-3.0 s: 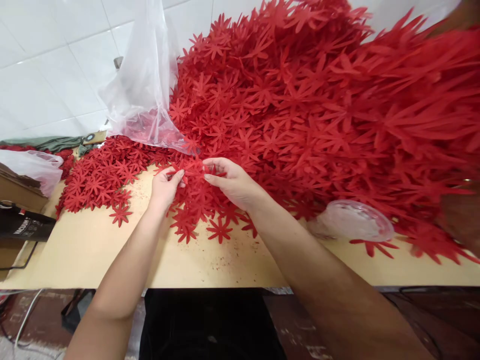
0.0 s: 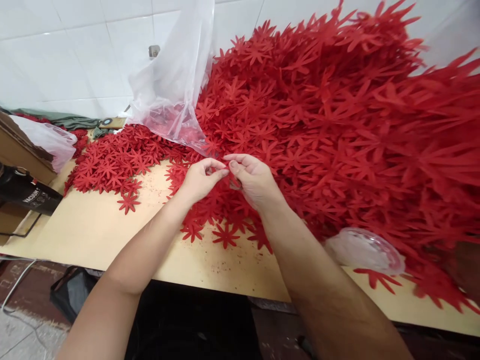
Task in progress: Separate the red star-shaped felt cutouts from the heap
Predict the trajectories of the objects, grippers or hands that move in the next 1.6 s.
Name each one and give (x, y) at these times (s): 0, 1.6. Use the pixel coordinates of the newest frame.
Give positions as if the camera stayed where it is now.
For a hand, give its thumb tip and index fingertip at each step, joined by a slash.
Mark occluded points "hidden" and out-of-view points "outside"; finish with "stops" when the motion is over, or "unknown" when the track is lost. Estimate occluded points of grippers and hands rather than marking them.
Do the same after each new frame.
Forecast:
bunch of red felt cutouts: (215, 206) (213, 185)
left hand: (229, 171)/(225, 171) (220, 202)/(222, 189)
right hand: (226, 161)/(226, 160) (213, 194)/(211, 181)

